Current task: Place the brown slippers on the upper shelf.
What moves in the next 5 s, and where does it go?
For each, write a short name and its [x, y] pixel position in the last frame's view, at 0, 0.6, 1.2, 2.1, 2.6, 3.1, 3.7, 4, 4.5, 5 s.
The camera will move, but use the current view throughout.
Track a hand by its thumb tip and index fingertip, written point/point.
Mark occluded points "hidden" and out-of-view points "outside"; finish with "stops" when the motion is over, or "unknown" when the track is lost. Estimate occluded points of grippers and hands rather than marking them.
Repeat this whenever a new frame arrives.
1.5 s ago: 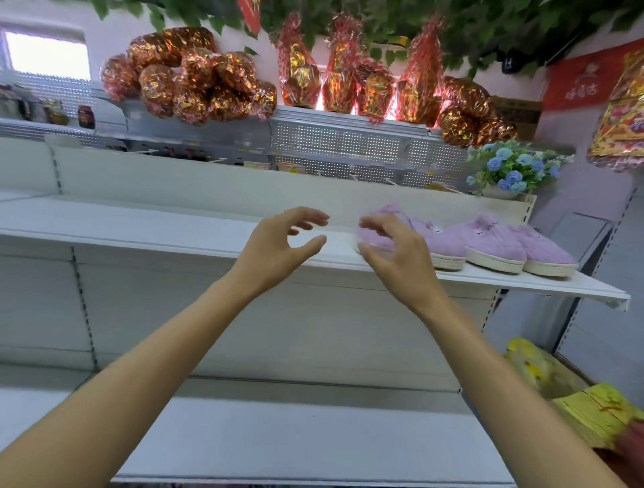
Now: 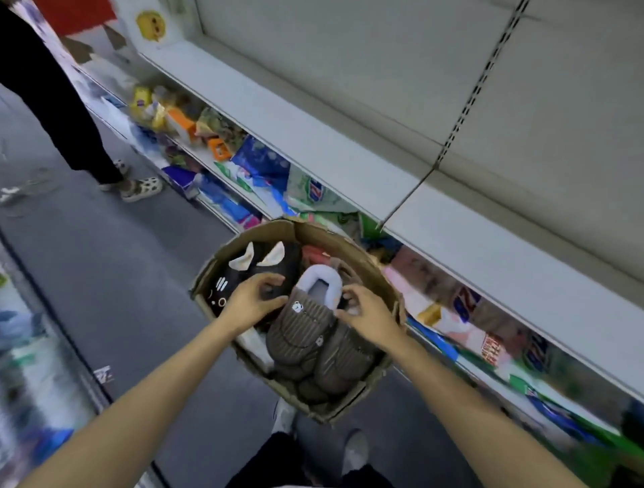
brown bear slipper: [305, 316] [307, 308] [299, 288] [267, 263] [262, 259] [278, 263] [271, 270] [280, 271] [287, 266] [413, 263]
brown bear slipper: [347, 347] [348, 337] [331, 307] [309, 275] [309, 267] [314, 281] [319, 281] [324, 285] [334, 283] [513, 320]
left hand: [287, 301]/[284, 283] [302, 337]/[281, 317] [292, 296]/[287, 292] [263, 269]/[250, 262] [257, 259]/[250, 252] [267, 263]/[260, 246] [255, 275]/[251, 256] [265, 276]/[262, 256] [269, 269]/[269, 251] [391, 263]/[372, 226]
right hand: [332, 311]/[340, 290] [351, 341]/[356, 337] [345, 312]/[346, 306] [319, 290]/[312, 295] [309, 273]/[316, 276] [321, 284]/[335, 270] [312, 299]/[336, 274] [320, 288]/[344, 277] [340, 292]/[360, 277] [515, 330]/[542, 306]

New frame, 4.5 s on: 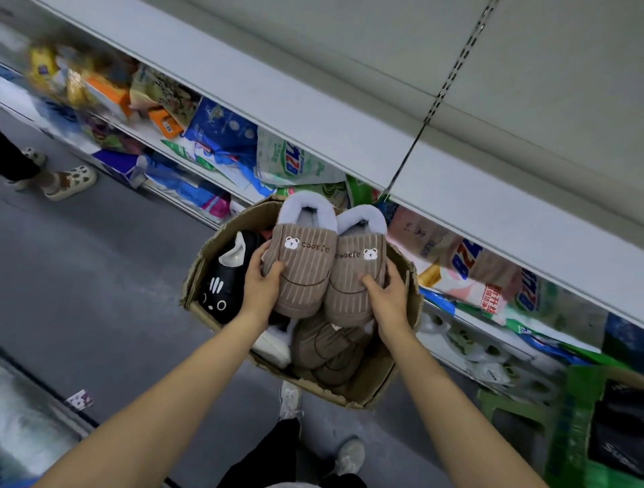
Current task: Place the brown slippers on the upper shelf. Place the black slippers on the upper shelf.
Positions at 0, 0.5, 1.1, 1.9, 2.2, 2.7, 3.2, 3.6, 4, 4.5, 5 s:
brown bear slipper: [302, 256] [441, 207] outside outside outside outside outside outside outside stops
brown bear slipper: [357, 267] [576, 264] outside hidden hidden hidden hidden hidden hidden hidden hidden
left hand: [281, 262]/[275, 242] [474, 244]/[437, 202] unknown
right hand: [363, 274]/[379, 255] [610, 297]/[629, 266] unknown

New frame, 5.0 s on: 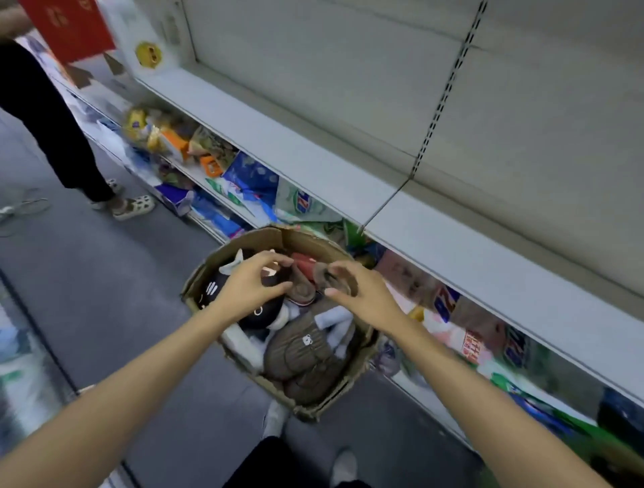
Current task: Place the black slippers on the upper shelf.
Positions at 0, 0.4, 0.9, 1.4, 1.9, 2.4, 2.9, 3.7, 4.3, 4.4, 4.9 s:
black cat slipper: [217, 282] [231, 266] [231, 264] [231, 276] [232, 273] [256, 261] [308, 214] outside outside outside outside
black cat slipper: [264, 305] [264, 305] [268, 293] [286, 298] [285, 297] [311, 268] [386, 227] outside outside outside outside
left hand: [291, 287]/[292, 266] [235, 291]/[226, 272] [232, 282]/[217, 266] [227, 279]/[225, 273] [237, 284]/[229, 262] [250, 245]/[250, 245] [301, 199]/[303, 200] outside outside outside outside
right hand: [325, 289]/[329, 265] [282, 311]/[292, 299] [252, 288]/[273, 284] [277, 285]/[291, 279] [271, 285]/[294, 274] [302, 256]/[325, 244] [385, 226]/[415, 204] unknown

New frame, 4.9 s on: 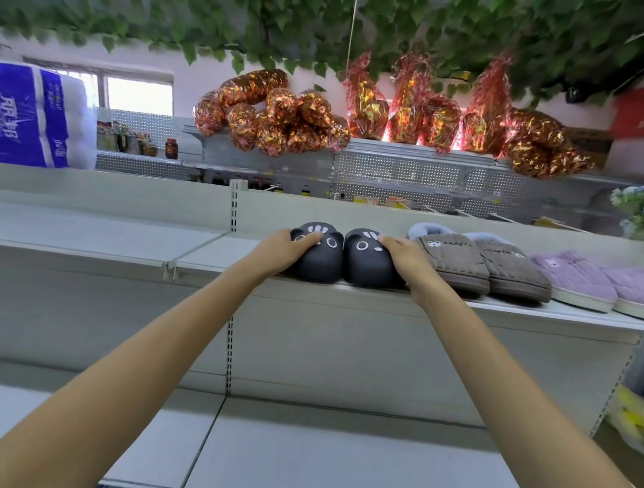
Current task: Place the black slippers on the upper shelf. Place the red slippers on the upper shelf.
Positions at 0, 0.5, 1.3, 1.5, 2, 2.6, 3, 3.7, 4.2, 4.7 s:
left hand: [321, 231]/[311, 244] [323, 228]/[307, 238] [189, 340]/[187, 313] [126, 419]/[129, 387] outside outside outside outside outside outside
right hand: [379, 235]/[373, 244] [374, 230]/[370, 238] [234, 345]/[232, 315] [171, 417]/[181, 381] outside outside outside outside outside outside

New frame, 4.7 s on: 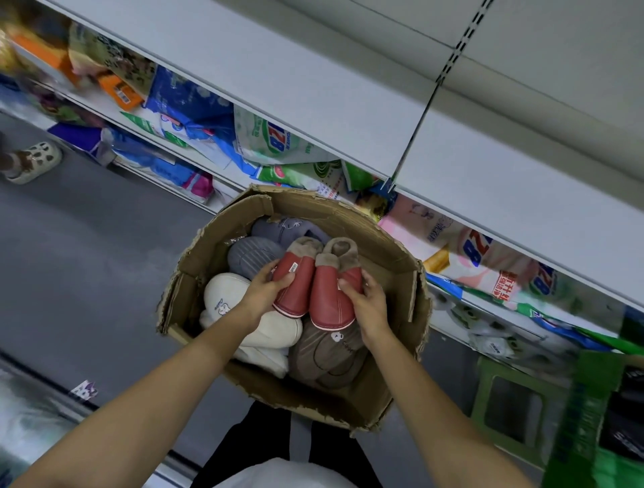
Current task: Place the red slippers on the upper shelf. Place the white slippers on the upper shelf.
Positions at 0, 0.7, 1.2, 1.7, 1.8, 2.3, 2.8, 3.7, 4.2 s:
red fur-lined slipper: [296, 278] [304, 257] hidden hidden hidden hidden hidden hidden hidden
red fur-lined slipper: [334, 286] [413, 275] hidden hidden hidden hidden hidden hidden hidden
left hand: [294, 275]/[283, 263] [297, 261]/[263, 210] unknown
right hand: [338, 282]/[355, 269] [418, 261]/[445, 217] unknown

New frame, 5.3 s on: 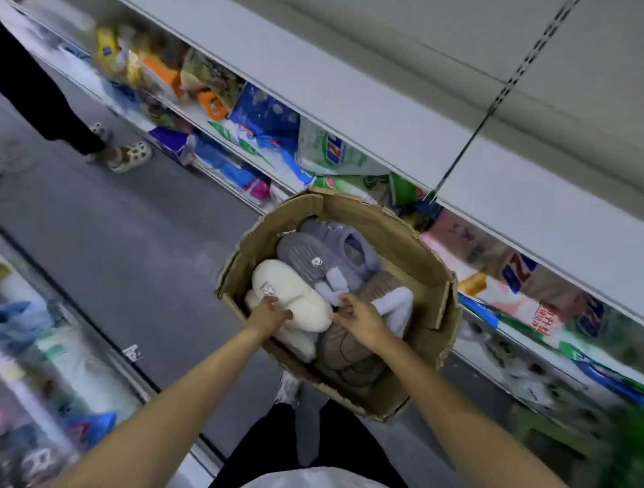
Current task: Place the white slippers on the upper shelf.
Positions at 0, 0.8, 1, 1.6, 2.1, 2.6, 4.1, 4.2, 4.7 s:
white bunny slipper: [292, 295] [315, 278] [320, 272] [298, 245] [294, 250] [307, 252] [357, 186] [367, 155] hidden
white bunny slipper: [292, 339] [289, 334] [288, 331] [305, 272] [341, 270] [348, 279] [436, 223] [462, 201] hidden
left hand: [298, 317]/[277, 304] [272, 316]/[274, 294] [275, 315]/[278, 303] [283, 263]/[288, 269] [325, 265]/[328, 278] [291, 256]/[280, 239] [332, 189]/[331, 155] [334, 163]/[332, 119] unknown
right hand: [331, 317]/[337, 304] [344, 275]/[347, 265] [350, 266]/[352, 256] [340, 236]/[339, 234] [346, 265]/[346, 269] [350, 277]/[360, 282] [439, 242]/[475, 227] [466, 226]/[513, 206] unknown

